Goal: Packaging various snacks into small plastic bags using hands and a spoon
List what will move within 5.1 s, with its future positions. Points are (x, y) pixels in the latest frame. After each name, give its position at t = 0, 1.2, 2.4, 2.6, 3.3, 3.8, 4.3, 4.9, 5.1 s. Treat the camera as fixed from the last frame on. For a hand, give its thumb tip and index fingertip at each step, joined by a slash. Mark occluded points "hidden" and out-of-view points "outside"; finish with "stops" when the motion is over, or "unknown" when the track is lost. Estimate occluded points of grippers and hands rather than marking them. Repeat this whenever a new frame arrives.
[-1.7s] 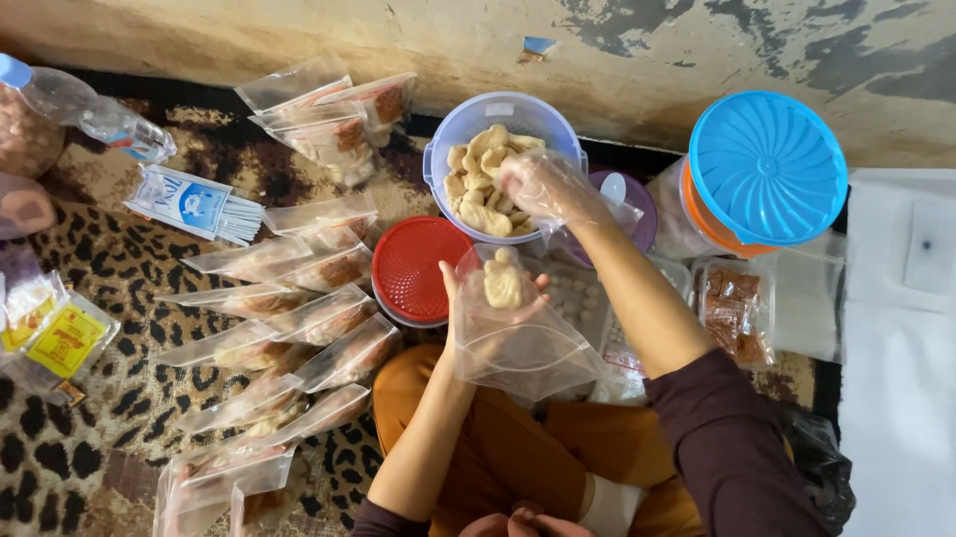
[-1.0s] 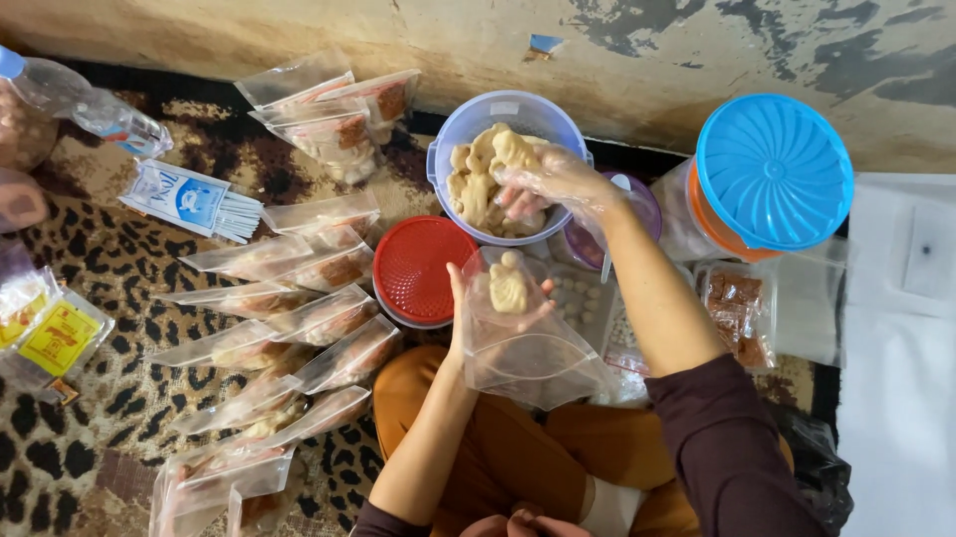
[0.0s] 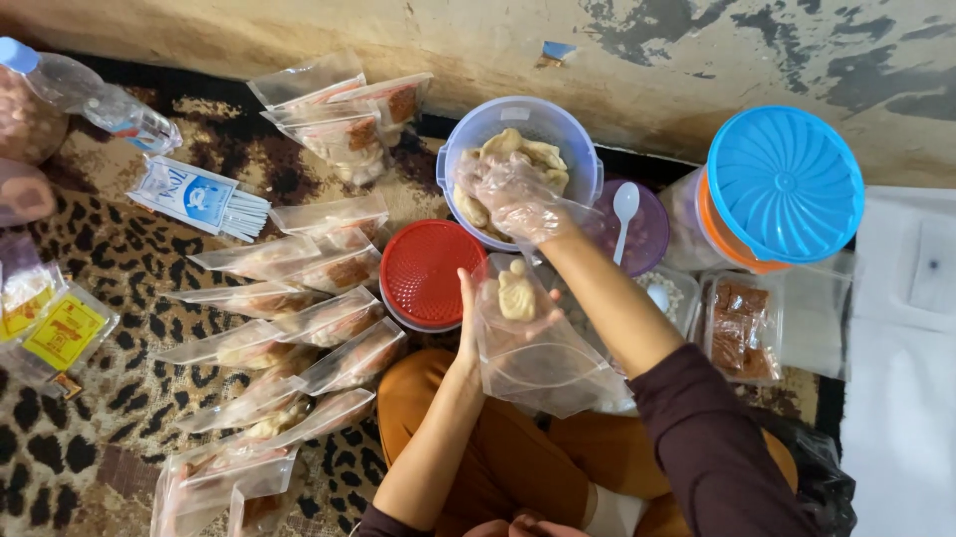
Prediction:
clear zip bag: (535, 337) (558, 387) (573, 424) (584, 428) (576, 431) (590, 433) (591, 431) (590, 440) (594, 455)
long pale snack piece: hidden (723, 479) outside (615, 524) (578, 469) (579, 452) (589, 416) (578, 371) (590, 390)
left hand: (465, 267)/(513, 271) (496, 320)/(538, 325) (528, 371)/(561, 369) (538, 372)/(567, 371) (534, 375)/(586, 362) (545, 384)/(598, 370) (542, 389)/(597, 368) (549, 389)/(604, 372) (558, 391)/(608, 379)
right hand: (493, 198)/(474, 186) (735, 489)/(780, 499) outside outside/(628, 503) (588, 497)/(599, 462) (560, 483)/(567, 441) (551, 492)/(545, 450) (543, 525)/(522, 488) outside/(525, 510)

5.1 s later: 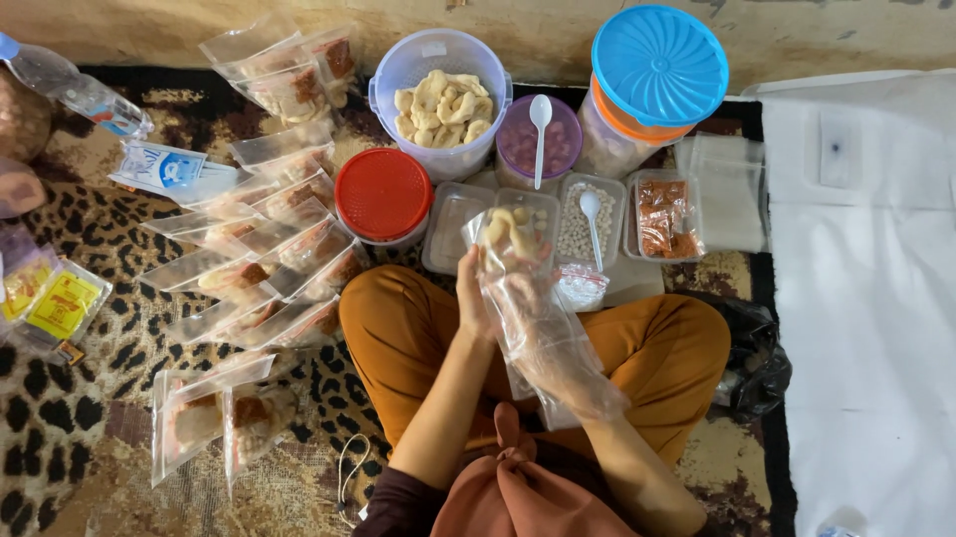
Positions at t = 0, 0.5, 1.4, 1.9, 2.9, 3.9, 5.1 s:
clear zip bag: (515, 286) (499, 285) (483, 271) (483, 263) (486, 269) (483, 258) (488, 280)
long pale snack piece: (503, 231) (470, 249) (458, 229) (455, 227) (458, 229) (450, 228) (467, 240)
round blue lid: (660, 66) (660, 66) (648, 68) (433, 82) (439, 92) (430, 91) (430, 91)
left hand: (472, 230)/(520, 225) (441, 220)/(475, 220) (419, 209)/(476, 204) (419, 206)/(467, 200) (423, 209)/(474, 205) (413, 210)/(464, 207) (470, 267)/(480, 265)
right hand: (468, 331)/(447, 308) (530, 362)/(504, 346) (616, 118)/(625, 111) (434, 146)/(432, 126) (453, 99)/(441, 99) (465, 163)/(457, 147) (476, 360)/(481, 339)

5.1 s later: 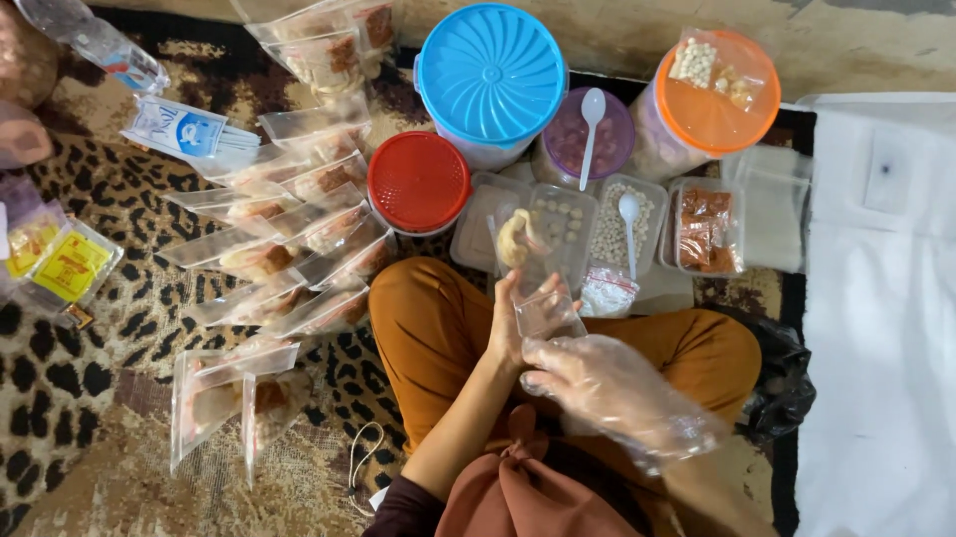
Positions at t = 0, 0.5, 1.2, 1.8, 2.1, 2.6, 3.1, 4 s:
clear zip bag: (530, 283) (531, 288) (523, 276) (524, 276) (525, 276) (525, 278) (517, 279) (511, 272)
round red lid: (417, 180) (418, 182) (476, 53) (504, 62) stops
white plastic spoon: (590, 133) (590, 133) (592, 132) (595, 131) (593, 123) (462, 191) (446, 187) (422, 181)
left hand: (515, 269)/(522, 266) (506, 271)/(516, 271) (498, 265)/(511, 272) (494, 261)/(506, 264) (494, 261)/(507, 265) (492, 254)/(515, 258) (476, 250)/(515, 257) (477, 251)/(534, 259)
right hand: (529, 378)/(533, 354) (469, 201)/(447, 189) (500, 78)/(495, 82) (591, 107)/(599, 96) (578, 135)/(592, 118) (462, 198)/(476, 192) (427, 186)/(427, 184) (434, 168)/(430, 166)

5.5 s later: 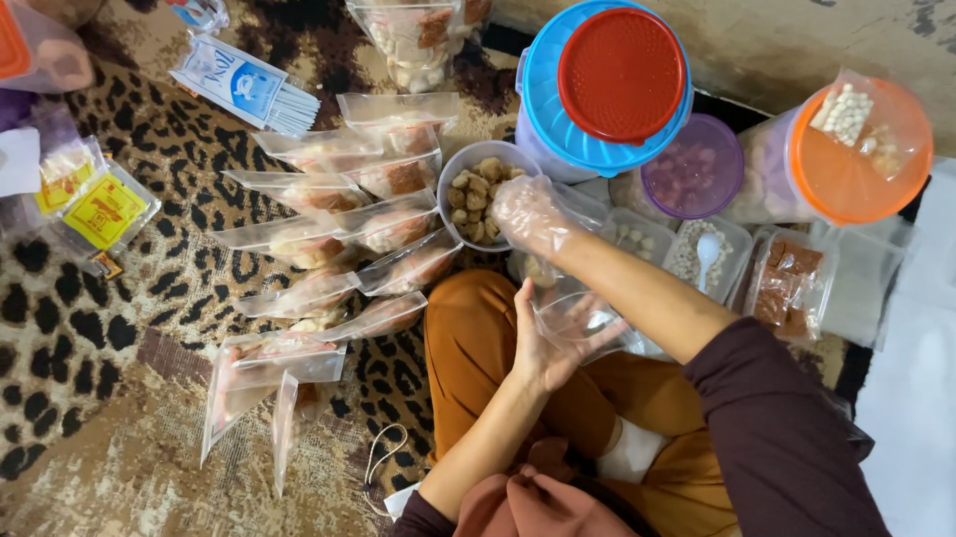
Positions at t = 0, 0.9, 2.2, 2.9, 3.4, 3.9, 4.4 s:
white plastic spoon: hidden hidden (495, 209) (522, 218) (648, 325) (561, 226) (488, 213)
brown snack ball: hidden hidden hidden (493, 223) (614, 325) hidden hidden
left hand: (526, 270)/(554, 274) (521, 273)/(551, 269) (519, 268)/(551, 265) (514, 267)/(553, 263) (524, 270)/(577, 266) (519, 274)/(562, 272) (516, 270)/(551, 268)
right hand: (504, 196)/(508, 202) (539, 178)/(534, 174) (501, 188)/(505, 187) (558, 212)/(551, 210) (721, 323)/(716, 330) (610, 202)/(609, 223) (503, 193)/(506, 198)

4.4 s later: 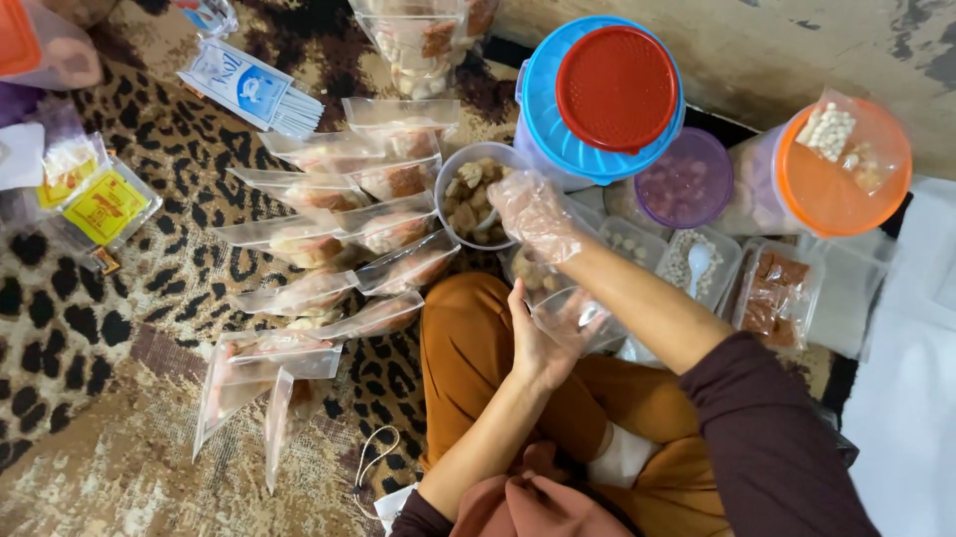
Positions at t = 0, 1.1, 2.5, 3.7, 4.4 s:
white plastic spoon: (490, 221) (474, 175) (516, 228) (635, 315) hidden
left hand: (517, 276)/(551, 276) (494, 267)/(547, 274) (501, 268)/(548, 273) (517, 274)/(564, 287) (503, 276)/(555, 275)
right hand: (505, 202)/(508, 207) (522, 140)/(501, 132) (547, 217)/(537, 219) (697, 305)/(697, 304) (498, 175)/(499, 173)

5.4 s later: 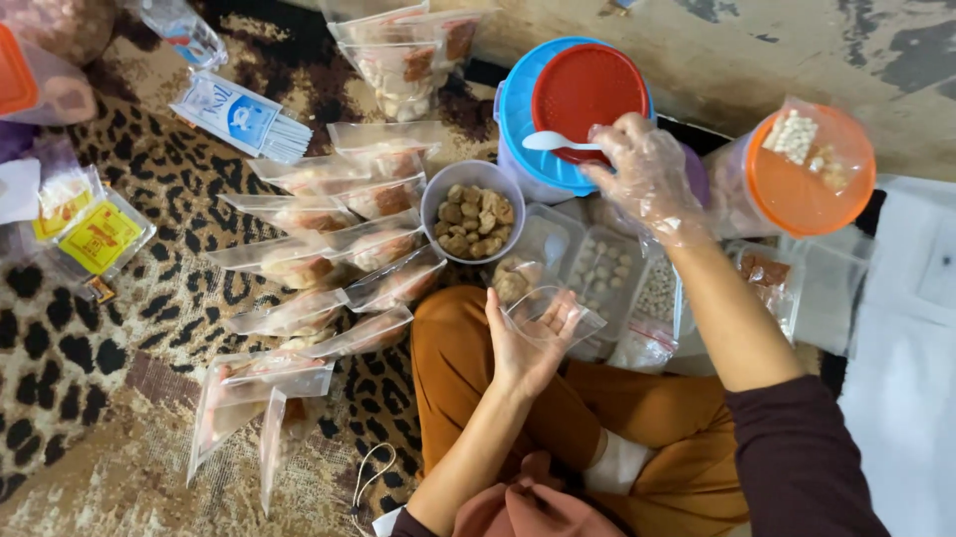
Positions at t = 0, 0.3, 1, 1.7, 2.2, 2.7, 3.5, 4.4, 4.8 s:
round red lid: (589, 101) (575, 121) (556, 141) (533, 151) (478, 204) (477, 203) (472, 211) (473, 210) (488, 221)
white plastic spoon: (562, 143) (553, 187) (601, 48) (593, 53) (530, 160) (524, 167) (458, 231) (449, 207) (478, 219)
left hand: (489, 285)/(533, 285) (491, 287)/(533, 287) (496, 289)/(543, 283) (499, 290)/(545, 285) (502, 285)/(550, 291) (501, 285)/(546, 289) (505, 286)/(552, 292) (503, 285)/(552, 286) (519, 290)/(564, 290)
right hand: (586, 168)/(592, 141) (574, 202)/(598, 175) (577, 109)/(613, 100) (564, 128)/(579, 132) (515, 207)/(519, 202) (517, 219)/(519, 215) (498, 237)/(483, 196) (473, 240)/(462, 187) (584, 343)/(573, 314)

